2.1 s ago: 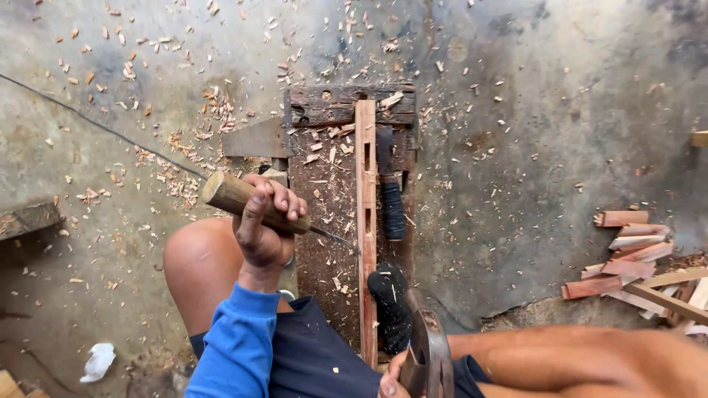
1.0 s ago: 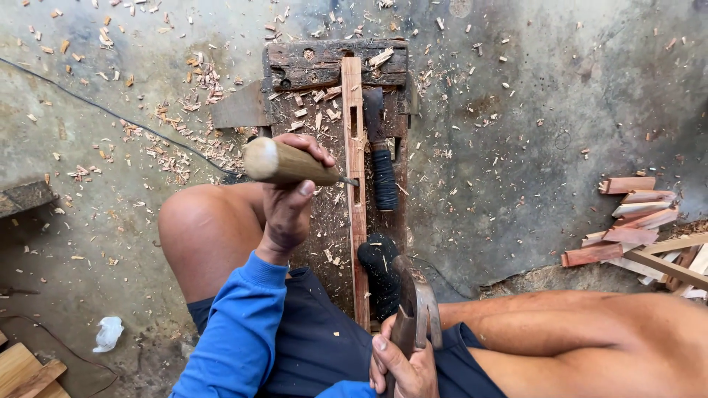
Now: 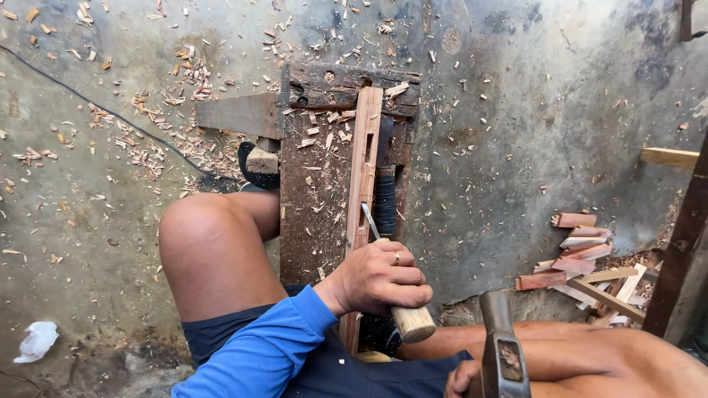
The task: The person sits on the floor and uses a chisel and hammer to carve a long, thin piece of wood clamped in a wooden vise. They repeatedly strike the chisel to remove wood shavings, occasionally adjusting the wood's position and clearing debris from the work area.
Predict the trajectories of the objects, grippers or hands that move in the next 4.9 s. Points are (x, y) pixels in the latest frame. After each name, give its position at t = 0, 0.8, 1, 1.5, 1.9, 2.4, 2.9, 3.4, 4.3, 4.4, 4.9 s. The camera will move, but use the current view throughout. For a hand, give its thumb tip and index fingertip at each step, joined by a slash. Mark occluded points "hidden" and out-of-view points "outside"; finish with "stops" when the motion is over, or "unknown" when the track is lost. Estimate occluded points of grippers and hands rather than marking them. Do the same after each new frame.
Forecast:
wooden-handled chisel: (396, 282) (393, 256) (398, 256) (387, 263) (384, 238) (377, 227) (361, 200) (370, 222) (367, 216) (370, 231) (366, 231)
claw hammer: hidden (432, 310) (508, 387) (441, 295) (442, 317) (522, 348) (510, 357) (491, 366) (435, 313) (444, 336) (393, 336)
left hand: (414, 300)/(427, 294) (414, 281)/(426, 266) (412, 276)/(424, 257) (406, 272)/(412, 260) (405, 239)/(409, 223) (405, 230)/(403, 222) (400, 199)/(388, 194) (407, 218)/(396, 213) (401, 220)/(395, 210) (401, 231)/(394, 222) (399, 230)/(391, 222)

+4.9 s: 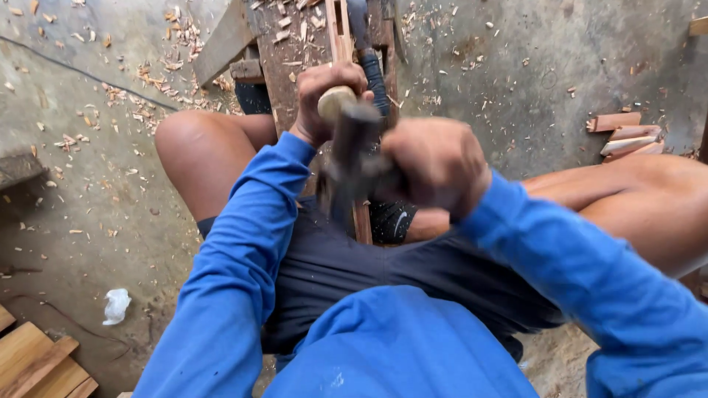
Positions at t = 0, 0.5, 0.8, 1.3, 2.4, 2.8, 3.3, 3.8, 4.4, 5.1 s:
wooden-handled chisel: (338, 105) (335, 17) (329, 31) (350, 58) (345, 126) (364, 166) (365, 170) (365, 167) (353, 66) (370, 127)
claw hammer: (371, 168) (479, 148) (514, 208) (491, 205) (473, 211) (437, 245) (409, 258) (396, 214) (423, 218) (447, 135)
left hand: (370, 95)/(360, 89) outside/(357, 4) outside/(350, 8) (382, 48)/(369, 40) (378, 109)/(367, 101) (383, 168)/(379, 164) (374, 176)/(381, 167) (372, 172)/(380, 165) (378, 69)/(368, 62) (389, 135)/(385, 112)
right hand: (364, 175)/(387, 143) (458, 165)/(455, 166) (503, 223)/(481, 210) (478, 222)/(461, 219) (462, 225)/(446, 220) (428, 256)/(437, 240) (412, 243)/(413, 232) (401, 217)/(407, 208) (415, 228)/(429, 203) (424, 159)/(436, 154)

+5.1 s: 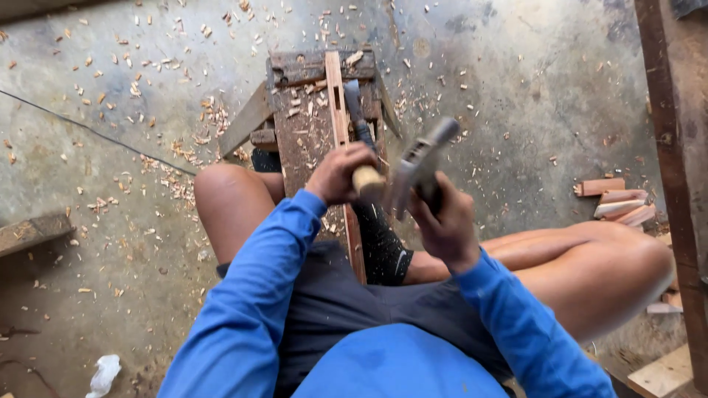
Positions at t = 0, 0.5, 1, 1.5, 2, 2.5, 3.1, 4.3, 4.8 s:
wooden-handled chisel: (362, 176) (341, 91) (349, 106) (357, 107) (360, 109) (344, 130) (333, 82) (353, 84) (328, 81)
claw hammer: (423, 179) (511, 245) (476, 242) (475, 221) (437, 137) (384, 123) (456, 192) (434, 211) (435, 184)
left hand: (378, 182)/(374, 163) (355, 68)/(349, 76) (377, 105)/(365, 92) (383, 110)/(374, 100) (382, 113)/(376, 97) (363, 137)/(361, 122) (344, 56)/(340, 65) (371, 79)/(362, 73) (339, 64)/(337, 66)
right hand: (404, 198)/(415, 195) (499, 242)/(481, 241) (465, 242)/(449, 237) (465, 226)/(446, 218) (432, 145)/(418, 143) (375, 148)/(396, 145) (445, 191)/(433, 192) (428, 203)/(416, 213) (430, 173)/(417, 186)

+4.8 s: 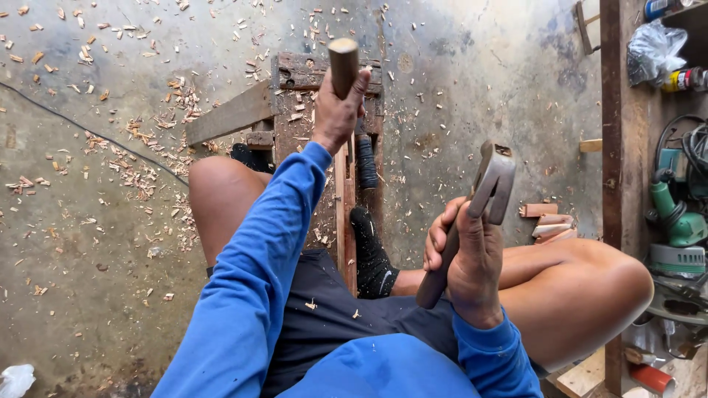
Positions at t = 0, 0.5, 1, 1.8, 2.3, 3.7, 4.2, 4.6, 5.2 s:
wooden-handled chisel: (346, 88) (361, 99) (356, 100) (360, 114) (356, 125) (367, 156) (372, 140) (373, 154) (348, 181)
claw hammer: (473, 219) (444, 148) (388, 81) (396, 85) (463, 194) (425, 248) (426, 270) (432, 269) (455, 254)
left hand: (365, 75)/(355, 74) (384, 103)/(359, 79) (376, 102)/(364, 79) (380, 135)/(380, 115) (381, 136)/(374, 128) (396, 153)/(387, 145) (397, 139)/(390, 133) (399, 151)/(391, 149) (375, 174)/(367, 171)
right hand: (475, 210)/(450, 217) (441, 144)/(429, 156) (378, 60)/(391, 63) (387, 80)/(406, 92) (463, 185)/(448, 197) (420, 255)/(407, 248) (425, 272)/(412, 268) (431, 269)/(417, 262) (445, 275)/(433, 261)

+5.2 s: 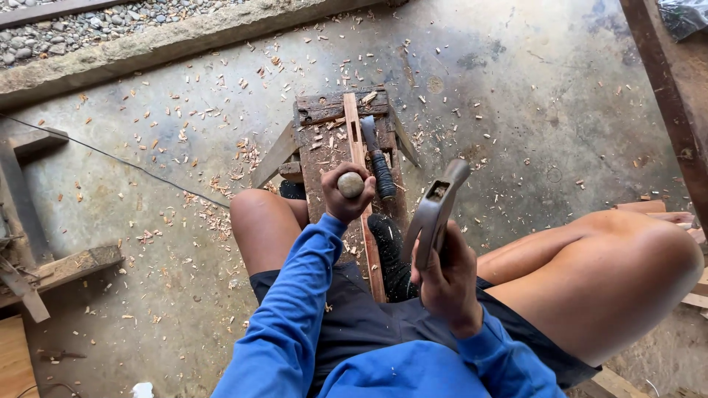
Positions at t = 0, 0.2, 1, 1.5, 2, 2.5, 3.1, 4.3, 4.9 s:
wooden-handled chisel: (351, 188) (349, 188) (352, 155) (341, 183) (348, 186) (350, 197) (364, 172) (372, 204) (343, 170)
claw hammer: (435, 227) (371, 212) (444, 248) (449, 263) (440, 247) (350, 226) (372, 196) (420, 260) (415, 258)
left hand: (373, 178)/(366, 177) (370, 182)/(363, 177) (380, 162)/(374, 156) (361, 168)/(353, 167) (369, 177)/(361, 175) (371, 184)/(367, 178) (378, 192)/(374, 188) (385, 224)/(389, 213) (364, 155)/(356, 155)
right hand: (424, 246)/(419, 238) (373, 230)/(390, 214) (436, 262)/(431, 262) (443, 269)/(436, 269) (431, 263)/(428, 256) (349, 249)/(367, 229) (370, 215)/(393, 203) (414, 269)/(417, 278) (409, 270)/(411, 274)

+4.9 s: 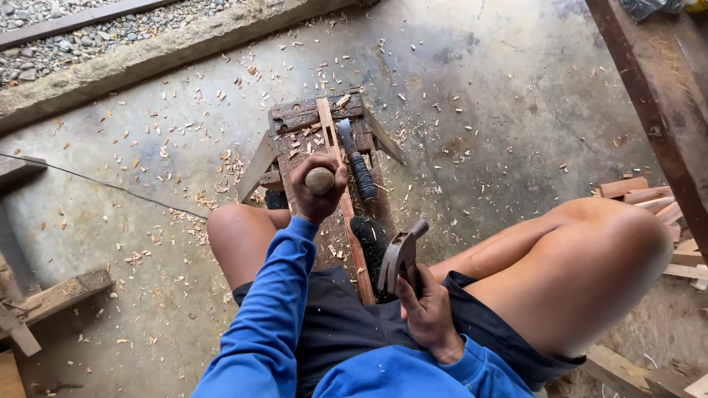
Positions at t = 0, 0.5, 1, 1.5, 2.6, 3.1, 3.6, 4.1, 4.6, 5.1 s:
wooden-handled chisel: (322, 182) (341, 191) (330, 137) (325, 143) (314, 130) (331, 149) (332, 149) (317, 134) (349, 165) (347, 180)
claw hammer: (403, 265) (400, 261) (399, 260) (402, 264) (413, 270) (406, 265) (406, 269) (401, 262) (400, 258) (383, 185)
left hand: (342, 165)/(334, 166) (361, 177)/(353, 175) (345, 111)/(337, 115) (344, 128)/(336, 126) (314, 90)/(315, 103) (349, 133)/(343, 133) (348, 126)/(342, 137) (339, 121)/(333, 129) (371, 163)/(364, 160) (365, 187)/(363, 174)
right hand: (397, 279)/(401, 282) (395, 277)/(399, 280) (394, 277)/(394, 278) (397, 277)/(392, 277) (407, 279)/(400, 279) (401, 281)/(394, 280) (400, 279)/(394, 279) (396, 278)/(392, 280) (397, 274)/(390, 275) (372, 199)/(390, 196)

